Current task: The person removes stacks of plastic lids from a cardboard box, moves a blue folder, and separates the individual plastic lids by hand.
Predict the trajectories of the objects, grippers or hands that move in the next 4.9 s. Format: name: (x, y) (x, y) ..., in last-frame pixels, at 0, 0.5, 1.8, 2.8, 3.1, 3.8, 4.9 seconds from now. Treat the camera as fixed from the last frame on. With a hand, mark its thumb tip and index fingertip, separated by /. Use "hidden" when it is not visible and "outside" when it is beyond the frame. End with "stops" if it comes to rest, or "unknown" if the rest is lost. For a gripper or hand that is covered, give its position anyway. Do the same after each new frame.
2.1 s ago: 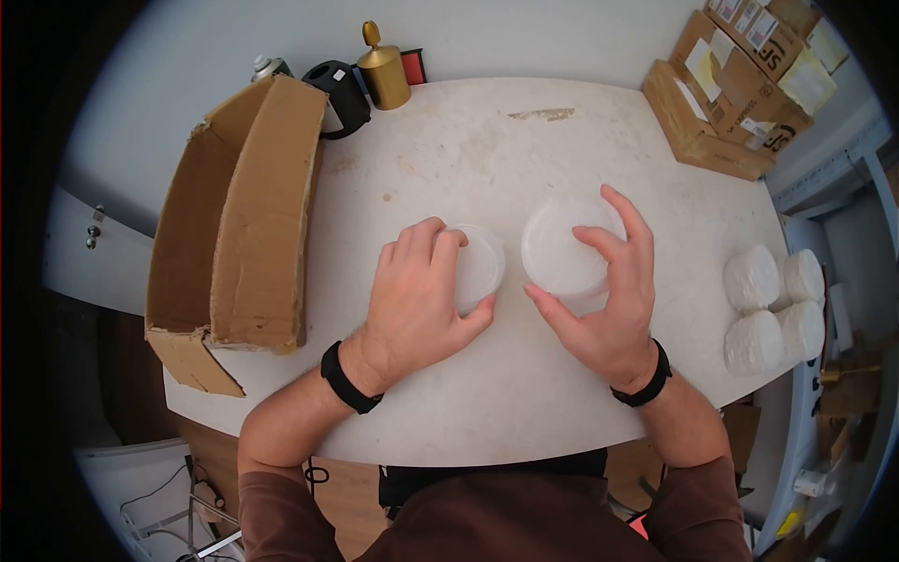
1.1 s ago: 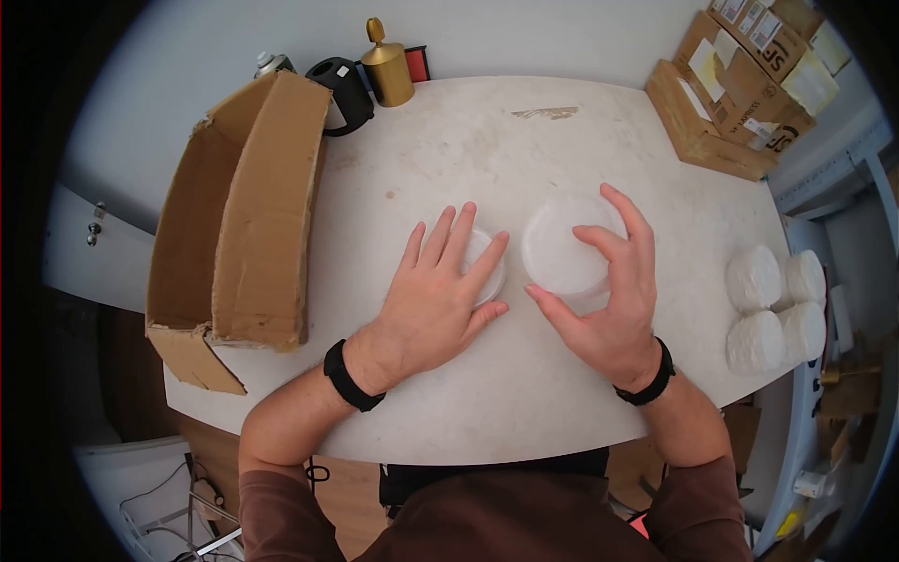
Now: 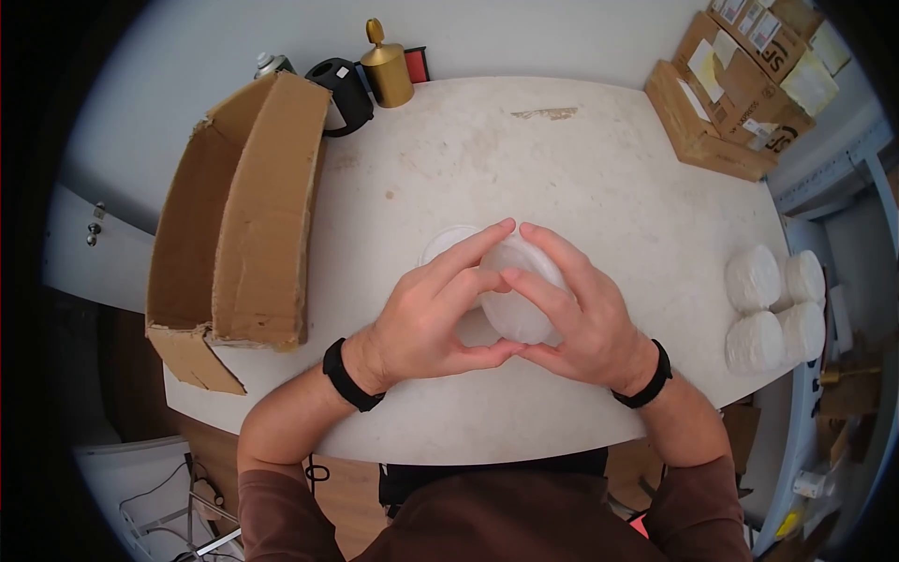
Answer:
stack of clear plastic lids: (524, 288) (521, 288) (525, 288) (572, 245) (571, 246) (569, 247) hidden
clear plastic lid: hidden hidden (515, 293) (468, 265) stops
left hand: (515, 338)/(502, 282) (503, 342)/(502, 278) (508, 340)/(507, 286) (479, 296)/(467, 228) (476, 295)/(469, 224) (491, 303)/(508, 241) (493, 302)/(504, 251)
right hand: (517, 335)/(508, 272) (517, 339)/(514, 260) (553, 300)/(529, 242) (582, 267)/(587, 203) stops

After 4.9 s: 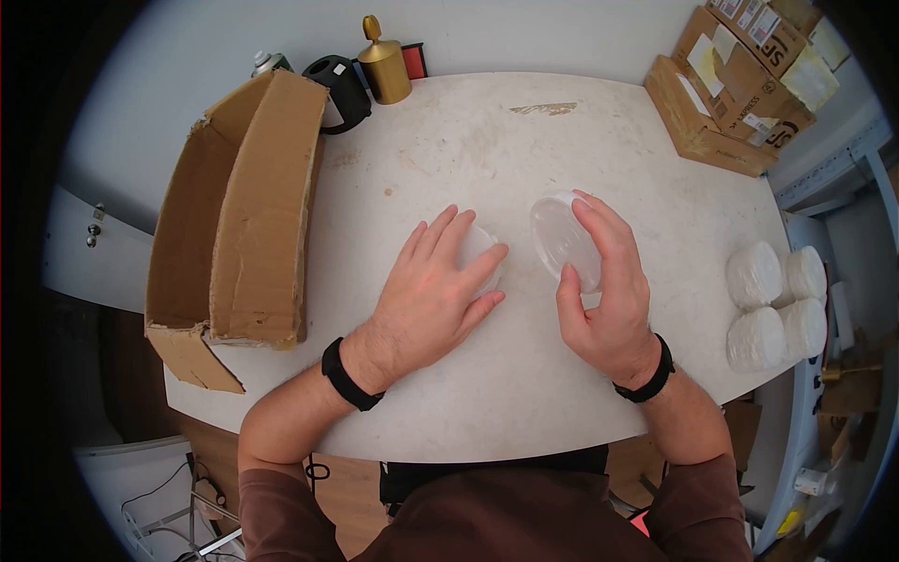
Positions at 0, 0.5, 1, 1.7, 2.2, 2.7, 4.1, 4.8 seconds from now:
stack of clear plastic lids: hidden (567, 242) (567, 242) (567, 241) (562, 242) (529, 278) (512, 286) (513, 292)
left hand: (492, 298)/(503, 247) (489, 288)/(495, 234) (466, 287)/(495, 237) (486, 303)/(520, 249) (492, 314)/(516, 245) (503, 332)/(533, 254) (507, 338)/(498, 265) (511, 350)/(507, 270)

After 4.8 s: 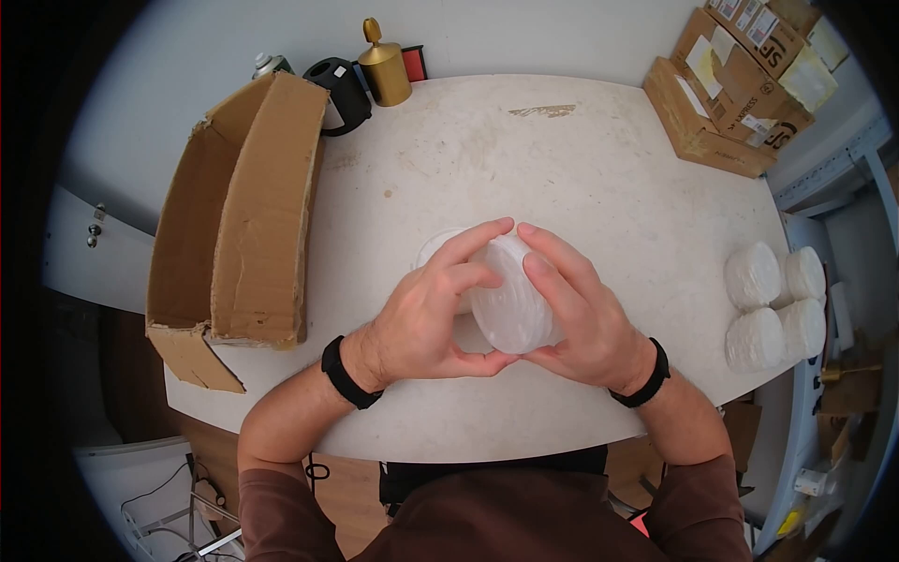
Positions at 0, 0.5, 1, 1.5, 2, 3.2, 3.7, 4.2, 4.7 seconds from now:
stack of clear plastic lids: (511, 292) (518, 294) (523, 292) (525, 282) (528, 282) (524, 281) (524, 281) (519, 281) (495, 281)
left hand: (510, 350)/(505, 271) (515, 353)/(503, 285) (517, 356)/(507, 287) (513, 344)/(489, 316) (509, 342)/(491, 317) (490, 328)/(491, 316) (488, 322)/(487, 313) (491, 325)/(492, 321) (492, 330)/(493, 328)
right hand: (509, 340)/(516, 260) (512, 344)/(506, 265) (513, 343)/(513, 255) (515, 332)/(516, 240) (513, 330)/(514, 240) (515, 327)/(513, 240) (511, 324)/(511, 237) (520, 325)/(513, 240) (532, 322)/(507, 264)

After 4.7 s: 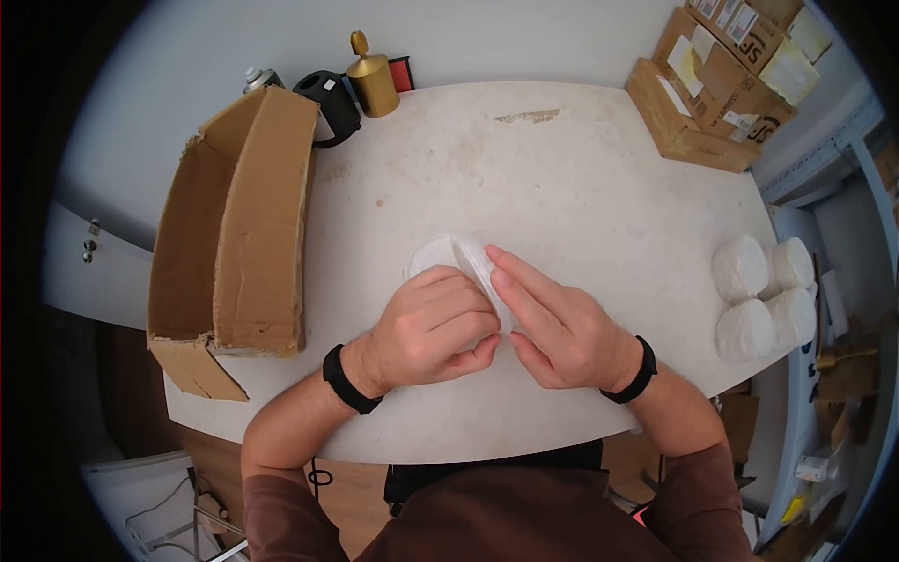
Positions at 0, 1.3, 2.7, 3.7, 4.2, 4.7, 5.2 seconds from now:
stack of clear plastic lids: (485, 284) (492, 289) (494, 291) (503, 287) (510, 264) (565, 210) (558, 213)
clear plastic lid: hidden hidden hidden (485, 298) (459, 299) (441, 258) (445, 268)
left hand: (485, 332)/(484, 329) (489, 328)/(486, 308) (496, 329)/(487, 310) (486, 331)/(490, 288) (483, 324)/(489, 287) (468, 292)/(475, 205) (472, 309)/(478, 229)
right hand: (522, 322)/(495, 267) (516, 328)/(498, 269) (518, 322)/(491, 268) (539, 309)/(518, 266) (549, 301)/(527, 260) (592, 262)/(608, 203) (591, 261)/(603, 203)

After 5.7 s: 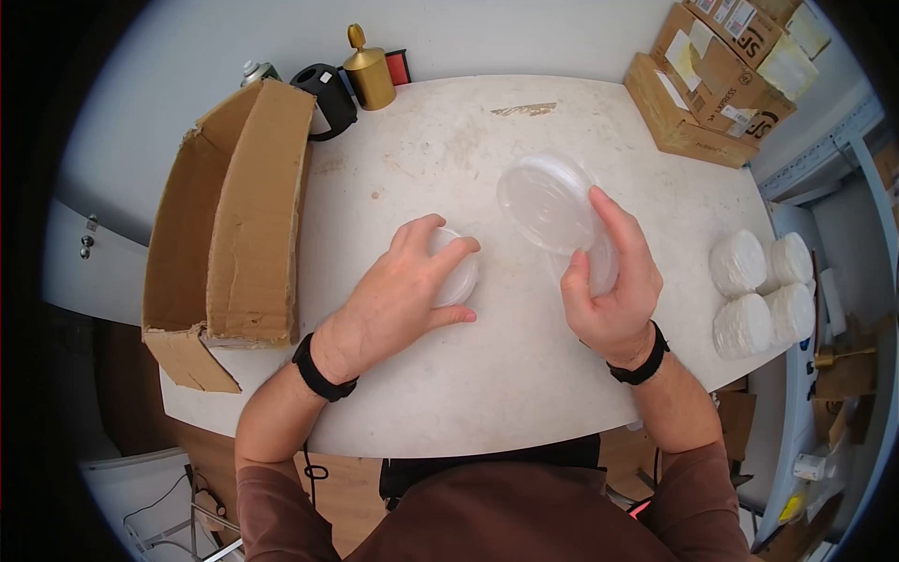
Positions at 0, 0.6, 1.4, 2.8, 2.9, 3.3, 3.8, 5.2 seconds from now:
stack of clear plastic lids: (548, 204) (531, 220) (535, 252) (559, 205) (560, 205) (556, 204) (553, 208) (532, 258)
left hand: (465, 318)/(481, 241) (475, 340)/(475, 206) (525, 328)/(559, 182) (433, 310)/(436, 227) (438, 308)/(437, 222) (454, 313)/(457, 233) (464, 329)/(479, 232) (510, 313)/(551, 188)
right hand: (583, 253)/(594, 192) (568, 266)/(570, 204) (526, 304)/(557, 215) (582, 254)/(595, 185) (582, 256)/(595, 186) (580, 256)/(590, 186) (576, 257)/(587, 186) (529, 306)/(556, 219)

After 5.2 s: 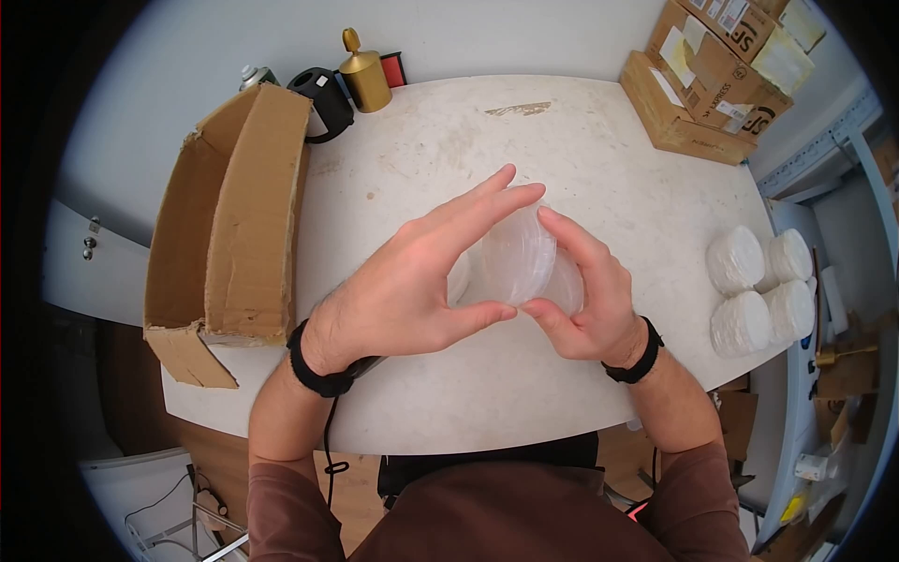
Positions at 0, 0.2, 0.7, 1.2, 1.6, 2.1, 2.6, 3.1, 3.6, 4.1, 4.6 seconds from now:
stack of clear plastic lids: (517, 254) (517, 253) (523, 241) (533, 245) (551, 218) (542, 225) (533, 230) (518, 244) (512, 254) stops
clear plastic lid: hidden hidden (514, 239) (512, 239) (402, 237) (429, 261) (432, 265) (432, 265) hidden hidden hidden
left hand: (497, 310)/(534, 185) (500, 310)/(538, 190) (502, 297)/(543, 192) (503, 291)/(548, 203) (412, 280)/(423, 182) (434, 300)/(440, 225) (443, 303)/(478, 245) (497, 303)/(519, 180) (504, 311)/(521, 179) (495, 303)/(523, 184) (505, 313)/(513, 182)
right hand: (516, 303)/(539, 215) (521, 299)/(540, 213) (534, 288)/(550, 206) (550, 274)/(563, 194) (571, 249)/(566, 192) (562, 256)/(553, 202) (554, 262)/(542, 206) (546, 274)/(541, 218) (518, 309)/(543, 228) (525, 298)/(538, 225) (530, 297)/(529, 230)

